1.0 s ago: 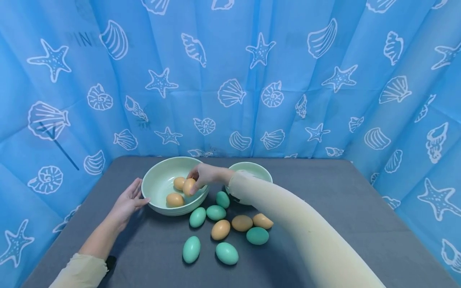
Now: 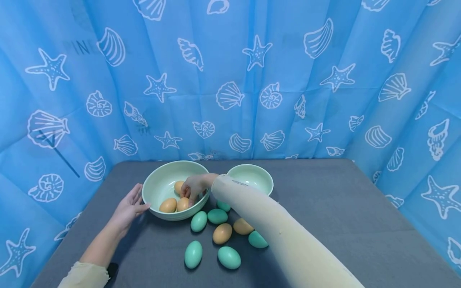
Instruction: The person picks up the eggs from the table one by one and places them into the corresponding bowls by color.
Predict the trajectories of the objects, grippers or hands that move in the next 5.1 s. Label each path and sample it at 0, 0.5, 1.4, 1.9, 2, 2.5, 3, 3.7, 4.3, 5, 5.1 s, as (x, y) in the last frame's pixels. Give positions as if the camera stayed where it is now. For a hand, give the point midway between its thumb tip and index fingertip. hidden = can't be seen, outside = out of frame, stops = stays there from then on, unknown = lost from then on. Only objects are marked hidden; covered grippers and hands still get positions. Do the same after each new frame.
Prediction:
right hand: (190, 203) (189, 197) (218, 175) (242, 175) (246, 175) (261, 185) (268, 196) (269, 216) (268, 224) stops

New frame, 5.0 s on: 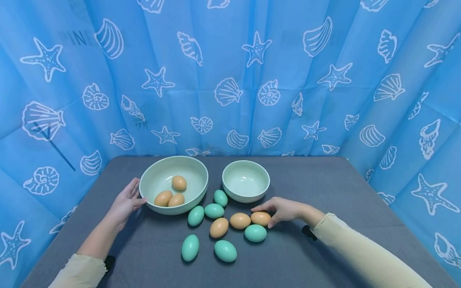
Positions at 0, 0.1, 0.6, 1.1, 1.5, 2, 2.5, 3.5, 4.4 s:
brown egg: (261, 218) (261, 218) (262, 216) (263, 206) (255, 199) (243, 190) (231, 184) (211, 180) (188, 182)
right hand: (263, 219) (263, 219) (266, 216) (266, 207) (259, 199) (247, 190) (234, 184) (214, 179) (193, 182)

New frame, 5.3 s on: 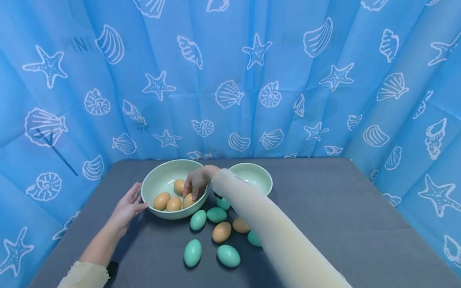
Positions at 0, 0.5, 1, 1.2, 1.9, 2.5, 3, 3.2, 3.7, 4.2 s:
right hand: (193, 197) (191, 196) (197, 180) (201, 177) (227, 172) (239, 182) (243, 196) (244, 203) (244, 210) (243, 216)

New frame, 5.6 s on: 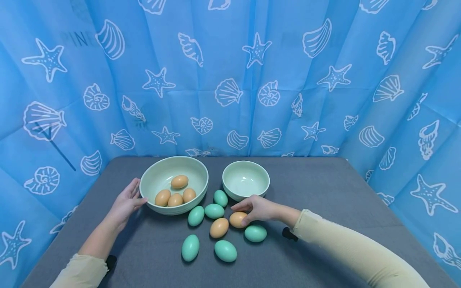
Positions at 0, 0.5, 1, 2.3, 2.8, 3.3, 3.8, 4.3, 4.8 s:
brown egg: (239, 220) (237, 211) (233, 205) (206, 187) (194, 185) (188, 192) (183, 199) stops
right hand: (240, 216) (238, 209) (235, 203) (208, 183) (196, 182) (189, 189) (184, 197) (184, 198) (194, 177)

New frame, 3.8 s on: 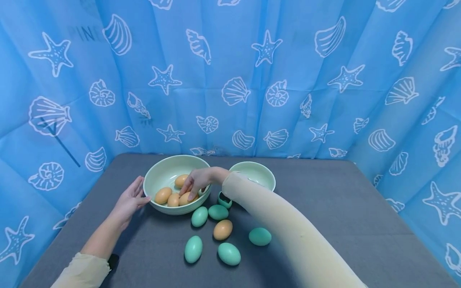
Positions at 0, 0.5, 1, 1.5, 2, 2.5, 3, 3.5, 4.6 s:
right hand: (188, 197) (188, 198) (198, 177) (220, 180) (225, 195) (228, 210) (229, 224) (229, 231) (233, 224)

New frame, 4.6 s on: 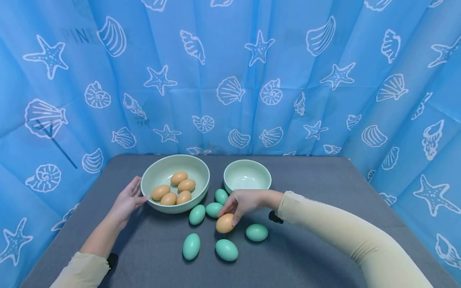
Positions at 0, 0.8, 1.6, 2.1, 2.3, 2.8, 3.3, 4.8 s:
brown egg: (225, 223) (221, 208) (208, 194) (197, 186) (193, 188) (186, 193) (181, 197) (187, 192)
right hand: (230, 221) (225, 205) (213, 190) (203, 184) (198, 185) (189, 190) (183, 196) (194, 179)

